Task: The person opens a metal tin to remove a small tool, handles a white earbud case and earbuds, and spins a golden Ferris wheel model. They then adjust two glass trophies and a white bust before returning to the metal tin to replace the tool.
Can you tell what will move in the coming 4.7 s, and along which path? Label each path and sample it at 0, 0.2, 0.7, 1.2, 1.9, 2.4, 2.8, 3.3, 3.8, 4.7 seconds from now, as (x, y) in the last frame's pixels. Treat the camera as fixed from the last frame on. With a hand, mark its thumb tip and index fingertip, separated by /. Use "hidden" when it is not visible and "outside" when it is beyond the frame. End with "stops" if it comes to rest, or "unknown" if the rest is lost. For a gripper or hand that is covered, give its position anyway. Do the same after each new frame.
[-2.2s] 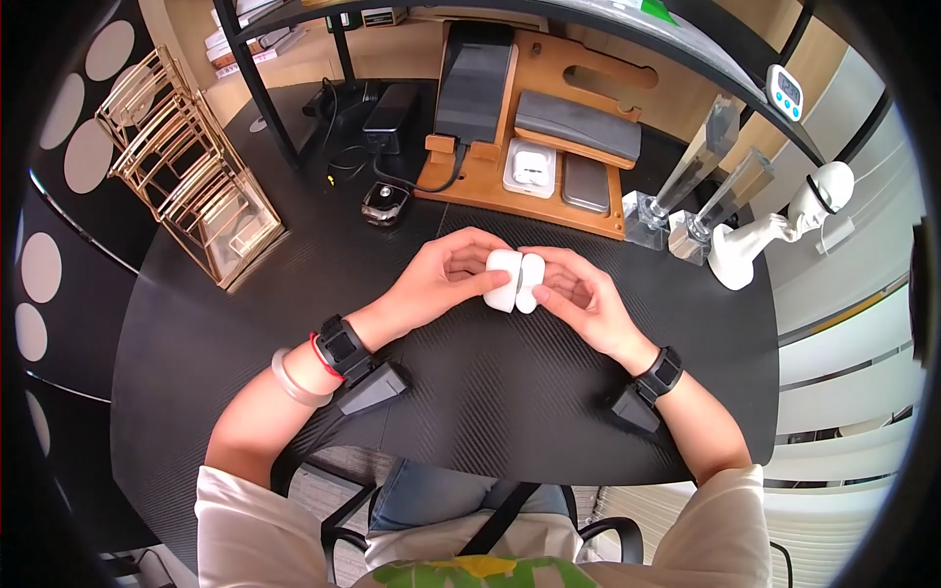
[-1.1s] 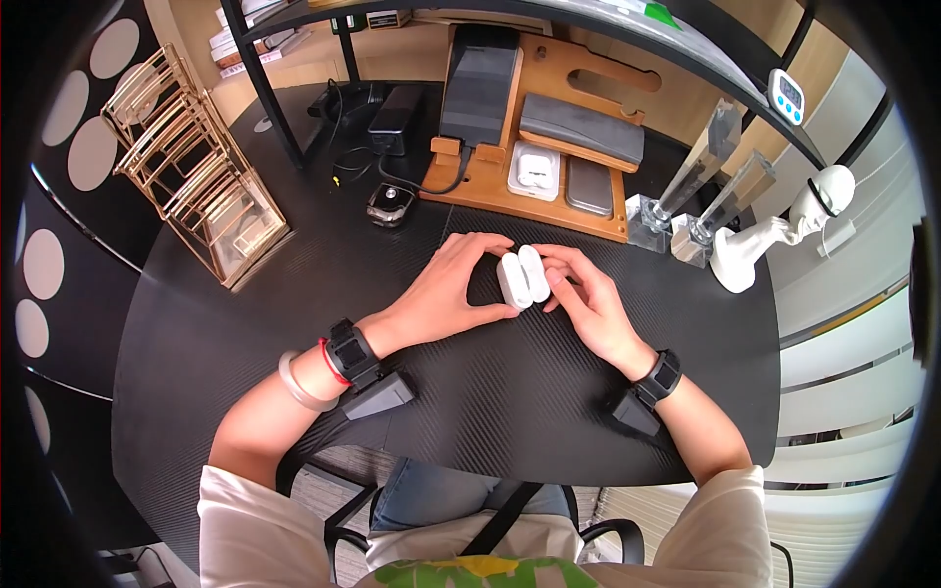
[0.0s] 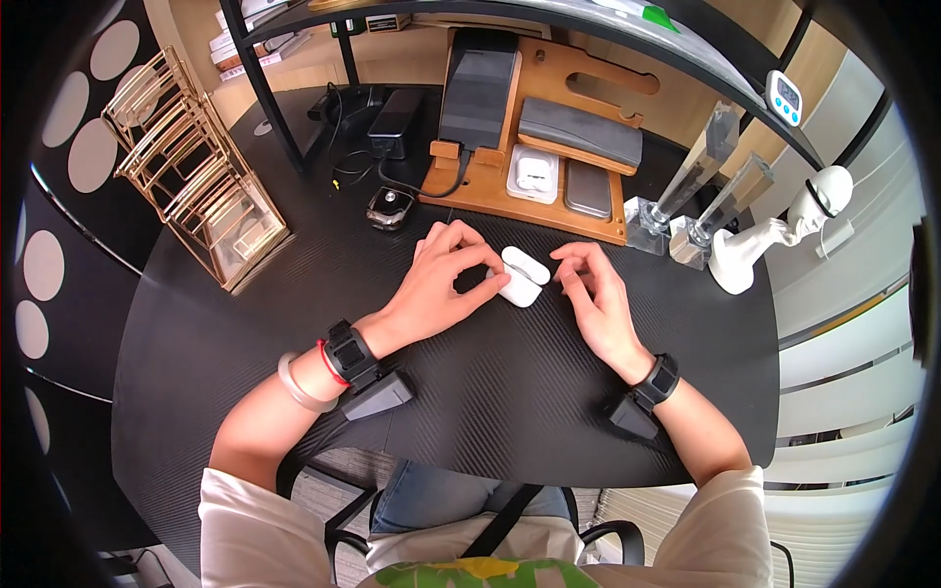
white earbud case with hinged lid: (522, 278) (518, 283) (518, 301) (524, 293) (520, 294) (412, 187) (420, 192) (473, 208) (485, 188) (482, 184)
left hand: (497, 284)/(496, 268) (494, 278)/(485, 276) (496, 291)/(492, 266) (498, 299)/(501, 257) (508, 334)/(531, 265) (430, 210)/(397, 164) (427, 217)/(411, 170) (476, 242)/(467, 190) (495, 227)/(490, 192) (480, 255)/(482, 256)
right hand: (566, 273)/(559, 252) (561, 273)/(557, 253) (556, 280)/(549, 261) (549, 283)/(538, 258) (560, 275)/(555, 242) (559, 273)/(552, 250) (558, 275)/(551, 255) (557, 276)/(548, 259) (552, 279)/(547, 261) (520, 186)/(552, 166)

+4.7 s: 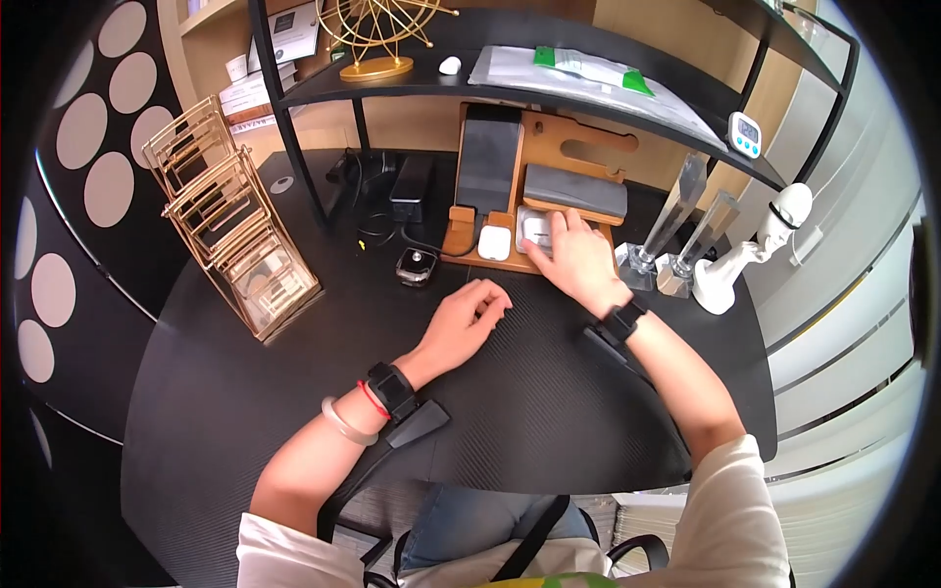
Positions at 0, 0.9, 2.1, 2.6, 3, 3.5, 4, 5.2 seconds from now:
white lidless earbud case: (535, 231) (524, 333) (523, 332) (508, 315) (508, 312) (522, 323) stops
white earbud: hidden (548, 340) (558, 330) (567, 316) (568, 331) (570, 326) (565, 326) (536, 326)
white earbud: hidden (550, 329) (551, 322) (558, 306) (544, 289) stops
left hand: (502, 304)/(503, 305) (522, 354)/(532, 312) (525, 355)/(533, 313) (509, 339)/(511, 301) (512, 333)/(508, 292) (522, 348)/(521, 301) stops
right hand: (530, 243)/(554, 224) (541, 354)/(545, 311) (555, 339)/(551, 314) (566, 318)/(565, 299) (566, 319)/(567, 295) (584, 319)/(569, 304) (573, 334)/(559, 310) (567, 326)/(563, 299)

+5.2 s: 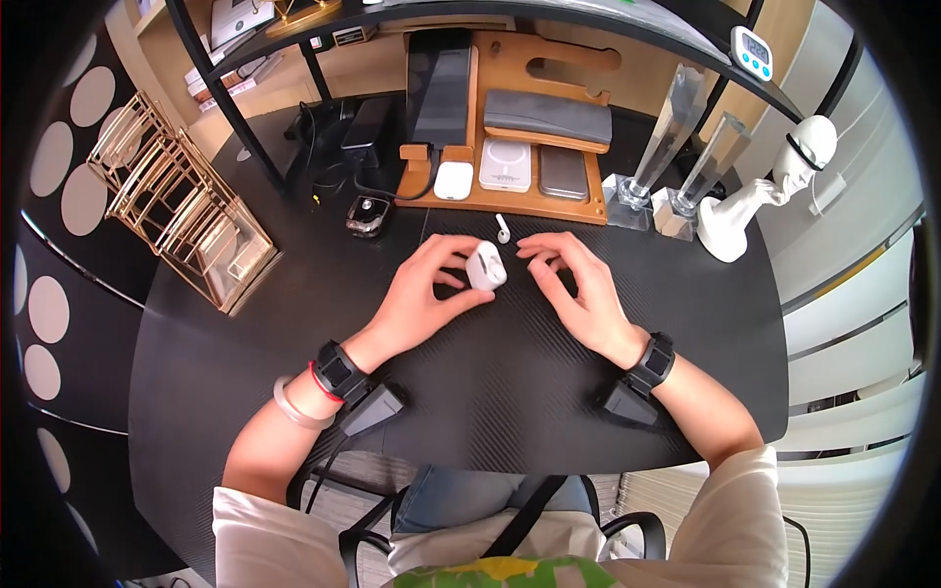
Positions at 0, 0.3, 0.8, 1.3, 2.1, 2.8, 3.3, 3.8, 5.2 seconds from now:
white lidless earbud case: (485, 268) (474, 251) (481, 262) (472, 266) (453, 249) (444, 221) stops
white earbud: (497, 275) (479, 258) (492, 270) (492, 274) (477, 249) (465, 227) stops
white earbud: (503, 229) (500, 224) (513, 270) (505, 260) (467, 230) (465, 213) stops
metal tin base: (563, 173) (563, 173) (563, 173) (563, 173) (563, 173) (563, 173) (551, 171) (562, 207) (449, 270)
gray metal tin lid: (563, 171) (563, 171) (563, 171) (563, 171) (563, 171) (563, 171) (550, 167) (559, 203) (530, 277)
left hand: (483, 299)/(482, 250) (478, 278)/(467, 229) (485, 295)/(477, 242) (473, 292)/(473, 244) (459, 271)/(444, 229) (436, 238)/(433, 211) (430, 232)/(427, 220) (440, 244)/(440, 232) (418, 218)/(483, 233)
right hand: (531, 275)/(525, 241) (513, 289)/(507, 247) (519, 281)/(510, 259) (523, 278)/(512, 260) (529, 274)/(515, 258) (516, 283)/(503, 277) (529, 179)/(569, 168) (540, 230)/(594, 203) (530, 300)/(539, 212)

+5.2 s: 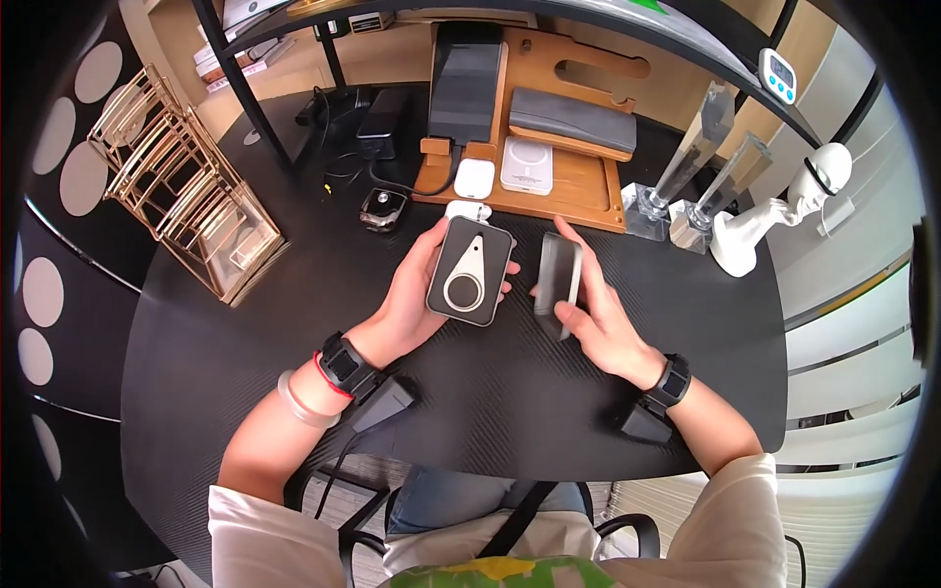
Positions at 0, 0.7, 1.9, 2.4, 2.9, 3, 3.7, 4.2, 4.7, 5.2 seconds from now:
metal tin base: (470, 272) (492, 282) (478, 271) (482, 276) (480, 279) (484, 273) (514, 296) (517, 307) (513, 293) (519, 306)
gray metal tin lid: (557, 285) (564, 263) stops
teardrop-shaped metal ring tool: (468, 275) (496, 288) (542, 307) (542, 310) (530, 341) stops
black foam insert with teardrop cutout: (470, 270) (498, 282) (475, 270) (479, 275) (479, 278) (483, 272) (524, 294) (529, 301) (526, 287) (532, 304)
left hand: (442, 216)/(507, 235) (474, 236)/(512, 237) (455, 223)/(503, 237) (473, 239)/(497, 242) (461, 228)/(503, 233) (458, 228)/(508, 236) (509, 278)/(528, 242) (522, 298)/(537, 252) (521, 292)/(531, 236) (525, 307)/(538, 243)
right hand: (553, 307)/(566, 218) (518, 353)/(516, 311) (548, 302)/(554, 295) (548, 295)/(552, 295) (532, 318)/(543, 309) (532, 321)/(543, 310) (515, 356)/(517, 331) (510, 369)/(519, 341) (507, 358)/(510, 328) (513, 360)/(517, 330)

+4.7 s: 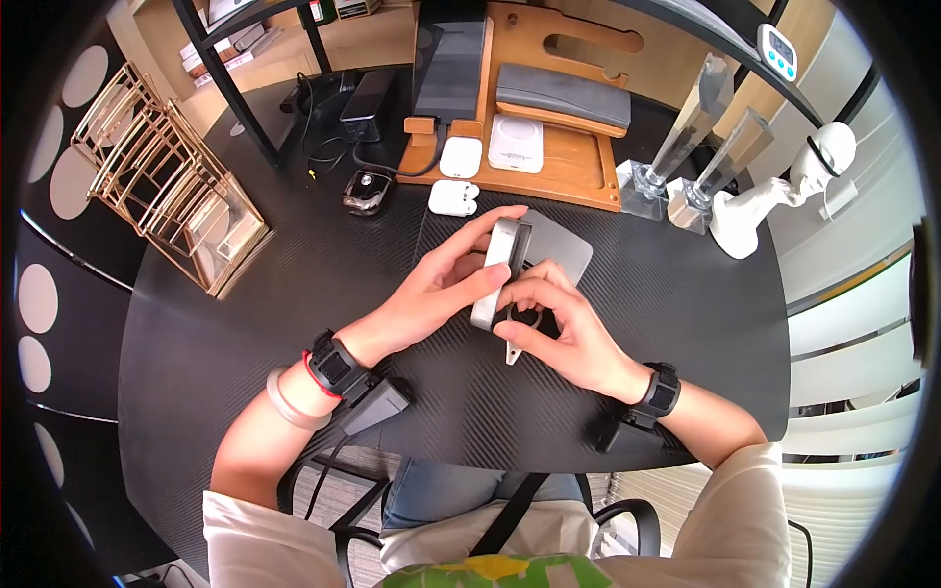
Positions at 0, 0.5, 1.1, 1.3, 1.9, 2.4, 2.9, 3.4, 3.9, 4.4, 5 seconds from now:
metal tin base: (500, 273) (506, 287) (447, 233) (438, 227) (494, 275) (450, 231) (465, 236) (495, 271) (525, 285) (540, 298) (529, 304)
teardrop-shaped metal ring tool: (516, 337) (516, 337) (516, 337) (516, 337) (516, 337) (516, 337) (517, 329) (603, 255) (608, 283) (601, 285) (604, 262)
black foam insert with teardrop cutout: (516, 268) (523, 286) (536, 255) (538, 254) (567, 244) stops
plain black foam pad: hidden hidden (448, 234) (438, 228) (494, 275) (449, 232) (467, 236) (495, 270) (524, 285) (539, 298) (529, 304)
left hand: (508, 272)/(520, 214) (512, 288)/(527, 221) (415, 201)/(473, 204) (400, 194)/(462, 199) (467, 228)/(526, 249) (416, 193)/(478, 200) (439, 206)/(468, 194) (497, 317)/(499, 218) (513, 329)/(523, 244) (526, 342)/(534, 253) (512, 349)/(530, 270)
right hand: (495, 344)/(499, 311) (503, 346)/(506, 314) (543, 316)/(553, 299) (536, 317)/(549, 299) (538, 294)/(548, 247) (533, 315)/(533, 278) (530, 342)/(529, 302) (599, 269)/(616, 257) (582, 289)/(602, 287) (579, 286)/(594, 283) (596, 266)/(602, 255)

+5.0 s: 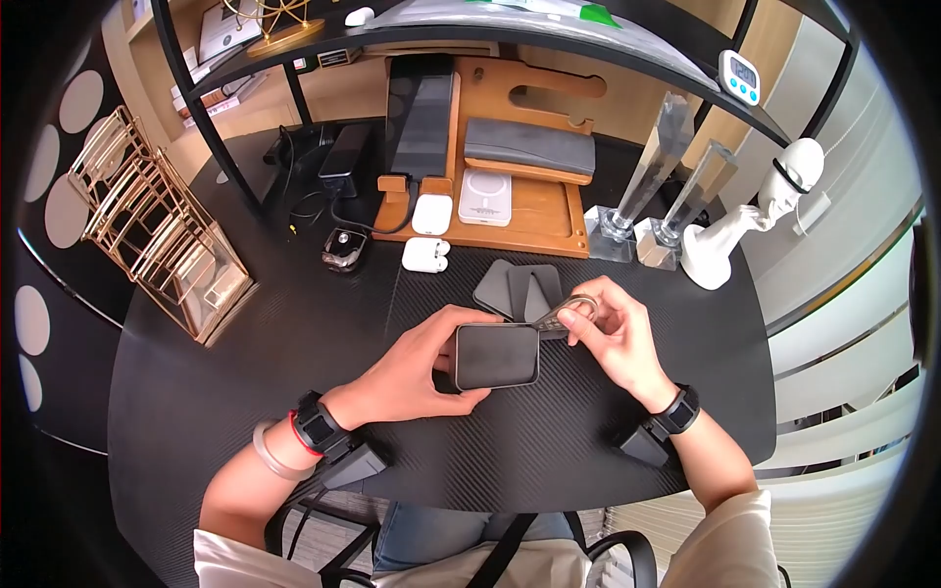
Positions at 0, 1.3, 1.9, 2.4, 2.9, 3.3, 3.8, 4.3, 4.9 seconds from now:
metal tin base: (497, 356) (489, 391) (478, 357) (472, 359) (472, 359) (472, 359) (462, 343) (455, 342) (455, 342)
teardrop-shaped metal ring tool: (566, 313) (540, 372) (601, 305) (552, 369) (603, 301) (565, 329) (610, 340) (568, 357) (598, 353)
plain black foam pad: (497, 356) (490, 391) (542, 302) (494, 343) (493, 324) (505, 332) (562, 365) (553, 374) (553, 374)
left hand: (483, 398)/(497, 323) (494, 431)/(498, 328) (481, 395)/(477, 308) (472, 368)/(474, 312) (469, 365)/(457, 277) (471, 371)/(466, 288) (453, 375)/(471, 309) (518, 446)/(539, 403) (513, 427)/(528, 406)
right hand: (561, 315)/(568, 304) (520, 393)/(518, 363) (582, 316)/(590, 289) (539, 369)/(531, 361) (591, 301)/(592, 280) (563, 323)/(543, 317) (599, 338)/(590, 349) (574, 343)/(570, 343) (587, 340)/(597, 340)

